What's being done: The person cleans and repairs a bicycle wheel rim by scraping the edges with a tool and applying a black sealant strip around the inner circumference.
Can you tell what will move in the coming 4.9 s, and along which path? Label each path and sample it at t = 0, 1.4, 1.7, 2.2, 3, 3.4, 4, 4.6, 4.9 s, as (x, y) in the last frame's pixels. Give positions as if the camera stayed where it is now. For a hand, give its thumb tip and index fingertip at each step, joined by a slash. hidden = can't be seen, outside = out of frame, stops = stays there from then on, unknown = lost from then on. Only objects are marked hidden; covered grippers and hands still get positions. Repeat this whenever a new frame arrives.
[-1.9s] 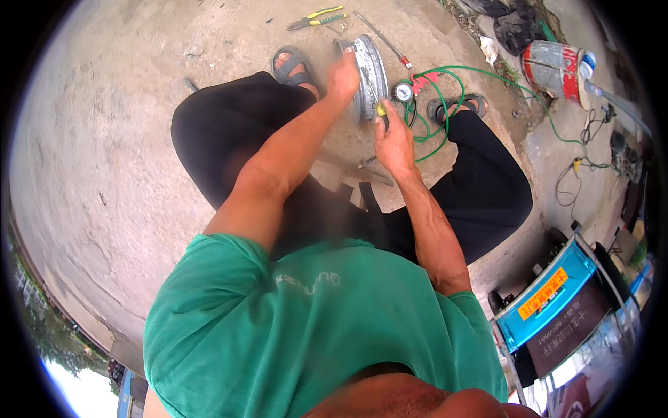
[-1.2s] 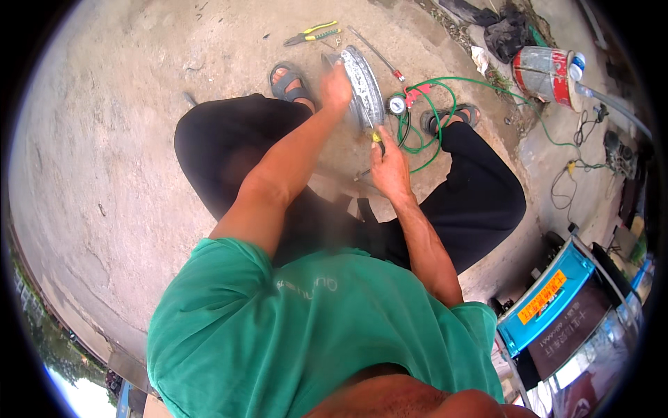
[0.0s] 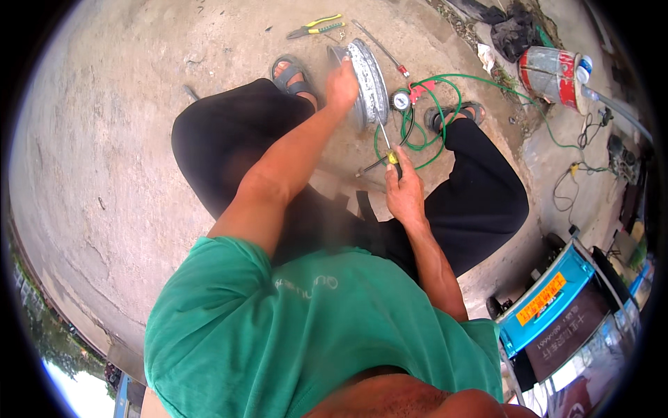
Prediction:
silver metal wheel rim: (366, 84) (363, 79) (362, 80) (362, 86) (356, 79) (362, 59) (365, 59) (368, 55) (362, 50)
yellow and black screwdriver: (391, 155) (408, 105) (416, 102) (405, 74) (132, 77) (222, 181) (244, 124) (338, 4) (336, 2)
left hand: (345, 58)/(349, 74) (341, 52)/(345, 68) (339, 50)/(344, 63) (346, 63)/(338, 73) (144, 65)/(162, 61) (230, 177)/(232, 178) (246, 135)/(241, 125) (341, 3)/outside outside
right hand: (388, 161)/(395, 142) (396, 118)/(402, 109) (411, 114)/(409, 113) (398, 90)/(403, 84) (351, 75)/(384, 49) (357, 78)/(370, 45) (376, 54)/(395, 38) (380, 63)/(392, 47) (375, 58)/(386, 42)

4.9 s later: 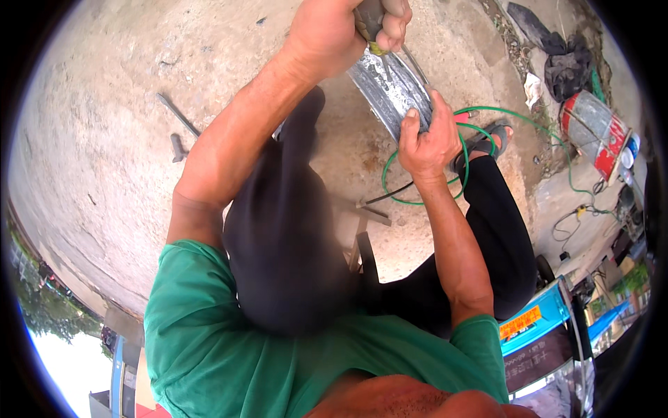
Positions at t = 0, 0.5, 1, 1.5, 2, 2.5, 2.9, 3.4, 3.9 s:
silver metal wheel rim: (394, 92) (389, 85) (377, 79) (375, 73) (376, 76) (377, 74) (372, 71) (372, 70) (374, 75)
yellow and black screwdriver: (375, 42) (388, 18) (353, 27) (348, 29) (350, 30) (352, 30) (351, 32) (351, 23) hidden
left hand: outside outside/(400, 9) outside/(376, 14) outside/(355, 17) outside/(374, 21) (355, 12)/(363, 32) outside/(339, 10) outside/(352, 12) (346, 7)/(361, 30)
right hand: (410, 109)/(431, 87) (405, 94)/(421, 75) (395, 83)/(408, 63) (391, 77)/(404, 56) (391, 75)/(405, 54) (388, 75)/(400, 55) stops

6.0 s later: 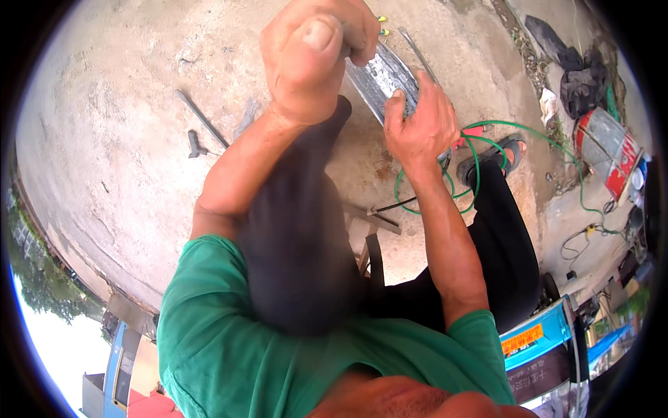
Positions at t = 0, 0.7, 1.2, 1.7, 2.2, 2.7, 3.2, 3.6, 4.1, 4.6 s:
silver metal wheel rim: (385, 86) (393, 94) (395, 97) (404, 105) (407, 107) stops
yellow and black screwdriver: hidden (327, 40) (347, 56) (361, 68) (347, 62) (340, 54) (346, 63) (344, 63) (328, 44) (336, 67)
left hand: (332, 22)/(359, 43) (295, 7)/(323, 30) (353, 48)/(364, 68) (356, 36)/(363, 55) (329, 20)/(349, 49) (318, 9)/(342, 36) (342, 24)/(352, 44) (328, 22)/(344, 51) (315, 13)/(335, 39) (332, 34)/(346, 61)
right hand: (399, 93)/(418, 71) (412, 112)/(428, 89) (410, 105)/(425, 82) (429, 126)/(445, 108) (433, 126)/(450, 108) (439, 131)/(453, 111) stops

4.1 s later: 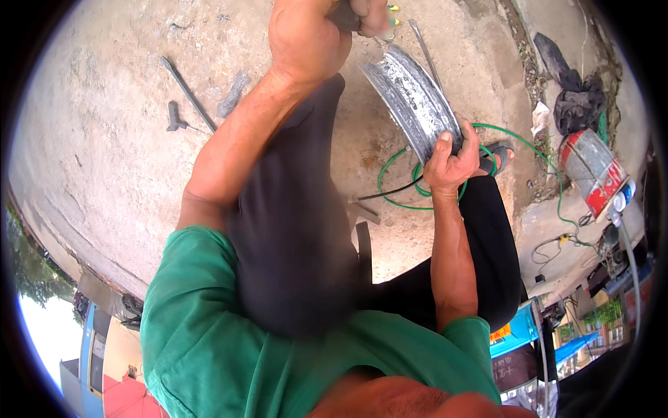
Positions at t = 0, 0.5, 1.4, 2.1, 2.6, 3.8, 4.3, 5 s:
silver metal wheel rim: (412, 102) (409, 102) (411, 101) (414, 103) (408, 121) (415, 73) (408, 74) (417, 77)
yellow and black screwdriver: (353, 21) (357, 47) (357, 29) (358, 46) (363, 54) hidden (353, 16) (340, 4)
left hand: outside/(360, 18) (363, 11)/(368, 43) outside/(368, 24) (361, 18)/(368, 37) (361, 18)/(369, 41) outside/(379, 13) outside/(354, 1) outside
right hand: (445, 130)/(460, 115) (440, 131)/(456, 114) (441, 133)/(458, 116) (443, 138)/(460, 124) (411, 88)/(424, 91) (443, 64)/(450, 67) (449, 82)/(455, 85) (460, 92)/(462, 95)

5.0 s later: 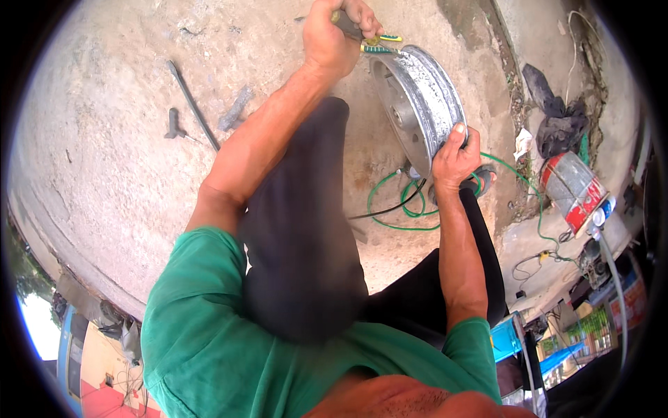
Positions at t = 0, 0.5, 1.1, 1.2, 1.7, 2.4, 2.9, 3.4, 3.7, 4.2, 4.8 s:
yellow and black screwdriver: (360, 33) (371, 32) (364, 26) (392, 61) (374, 30) (387, 33) (391, 29) (291, 65) (262, 81) stops
long dark tire iron: (194, 108) (194, 108) (194, 108) (194, 108) (194, 108) (194, 108) (194, 108) (194, 108) (194, 108) (206, 136) (207, 122)
left hand: outside/(347, 14) (367, 2)/(375, 27) outside/(366, 15) (387, 23)/(394, 45) outside/(382, 25) outside/(398, 31) (393, 7)/(401, 34) (279, 42)/(271, 49) (236, 108)/(231, 109) (224, 143)/(220, 148) (217, 137)/(215, 141)

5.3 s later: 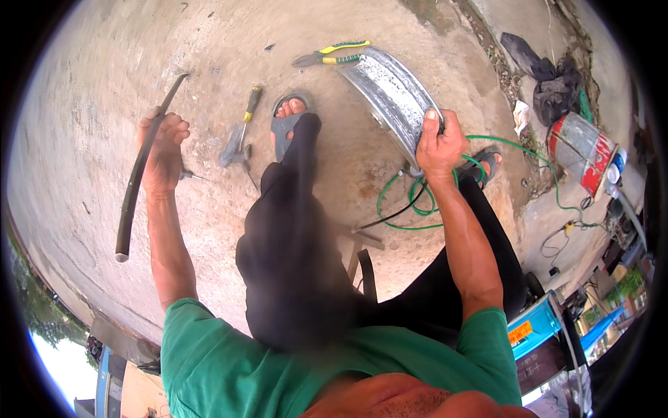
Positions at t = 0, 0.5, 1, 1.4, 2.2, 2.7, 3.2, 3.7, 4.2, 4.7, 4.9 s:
silver metal wheel rim: (395, 101) (393, 100) (394, 102) (394, 101) (398, 101) (398, 98) (401, 102) (401, 100) (396, 104) (402, 129) (395, 143)
long dark tire iron: (143, 155) (133, 43) (157, 30) (207, 22) (321, 18) (323, 13) (320, 15) (316, 5) (293, 2) (355, 39) (291, 21)
left hand: (160, 126)/(163, 110) (161, 43)/(156, 44) (118, 2)/(132, 37) outside/(241, 20) outside outside outside outside outside outside outside/(307, 19)
right hand: (427, 111)/(431, 115) (426, 108)/(430, 115) (426, 109)/(430, 115) (426, 108)/(431, 113) (430, 106)/(431, 115) (414, 103)/(420, 109) (417, 109)/(422, 114) (414, 113)/(421, 117) (405, 138)/(412, 134) (417, 150)/(420, 143) (414, 128)/(421, 129)

